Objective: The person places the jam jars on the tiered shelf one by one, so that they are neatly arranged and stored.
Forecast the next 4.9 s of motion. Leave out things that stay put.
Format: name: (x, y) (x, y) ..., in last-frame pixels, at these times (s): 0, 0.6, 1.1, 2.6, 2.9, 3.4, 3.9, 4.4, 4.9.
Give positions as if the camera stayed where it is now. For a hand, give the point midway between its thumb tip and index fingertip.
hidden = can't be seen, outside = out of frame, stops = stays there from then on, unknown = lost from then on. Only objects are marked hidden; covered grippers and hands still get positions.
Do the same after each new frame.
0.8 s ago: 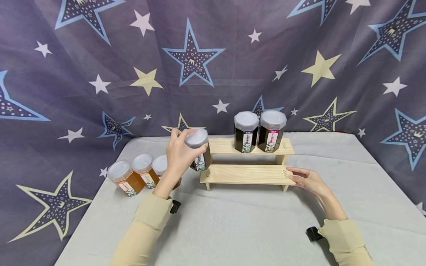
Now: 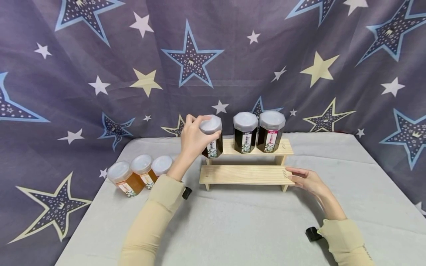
dark jam jar with white lid: (212, 137) (218, 133) stops
left hand: (209, 125) (216, 121) (218, 122) (214, 125) (211, 127) (206, 134) (198, 145) (183, 154) (162, 163)

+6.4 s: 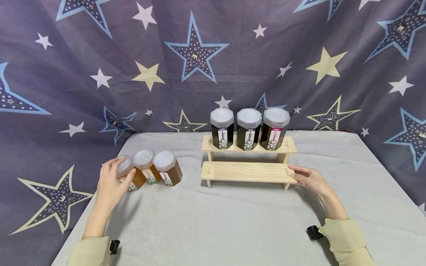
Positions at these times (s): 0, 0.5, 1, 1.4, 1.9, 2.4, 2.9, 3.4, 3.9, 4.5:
orange jam jar with white lid: (127, 173) (128, 173) (127, 173) (128, 173) (128, 173) (128, 173) (127, 174) (126, 176) (124, 181) (129, 186)
left hand: (124, 164) (119, 165) (118, 165) (118, 166) (119, 166) (119, 167) (119, 166) (118, 167) (116, 173) (122, 176)

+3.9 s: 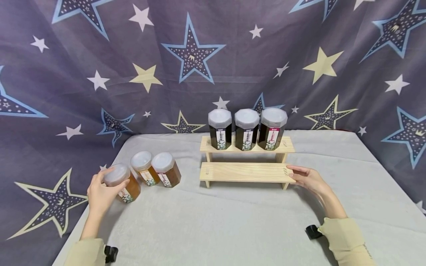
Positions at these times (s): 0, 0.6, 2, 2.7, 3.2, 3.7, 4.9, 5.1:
orange jam jar with white lid: (122, 183) (127, 188) (171, 174) (195, 165) (213, 163) (227, 162) (265, 159) (269, 160)
left hand: (115, 175) (120, 178) (165, 165) (191, 157) (209, 155) (225, 153) (264, 151) (267, 151)

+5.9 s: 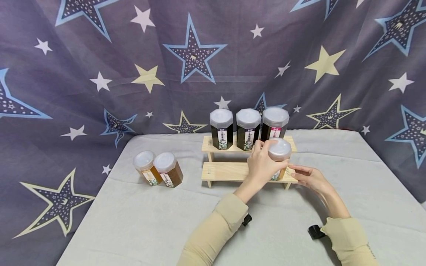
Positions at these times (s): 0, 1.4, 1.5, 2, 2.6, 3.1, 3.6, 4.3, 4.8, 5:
left hand: (276, 151) (278, 153) (277, 153) (270, 156) (257, 159) (239, 160) (215, 160) (190, 161) (175, 163) (170, 163)

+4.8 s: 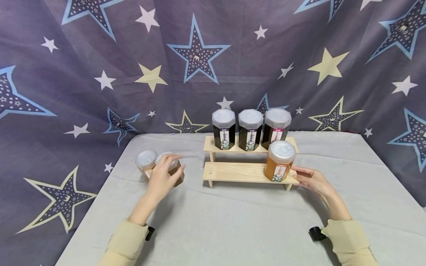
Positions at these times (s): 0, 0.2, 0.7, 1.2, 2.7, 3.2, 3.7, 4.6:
golden yellow jam jar with white lid: (147, 165) (147, 165) (147, 165) (147, 165) (150, 167) (150, 167) (150, 168) (145, 177)
left hand: (177, 162) (172, 162) (158, 161) (149, 160) (143, 160) (144, 160) (144, 160) (138, 166)

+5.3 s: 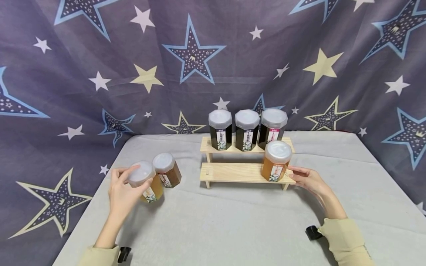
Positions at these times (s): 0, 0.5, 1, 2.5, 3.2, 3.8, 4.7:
golden yellow jam jar with white lid: (146, 183) (160, 182) (177, 177) (229, 165) (244, 162) (247, 161) (250, 161)
left hand: (138, 173) (154, 173) (173, 170) (228, 158) (242, 155) (246, 152) (249, 153)

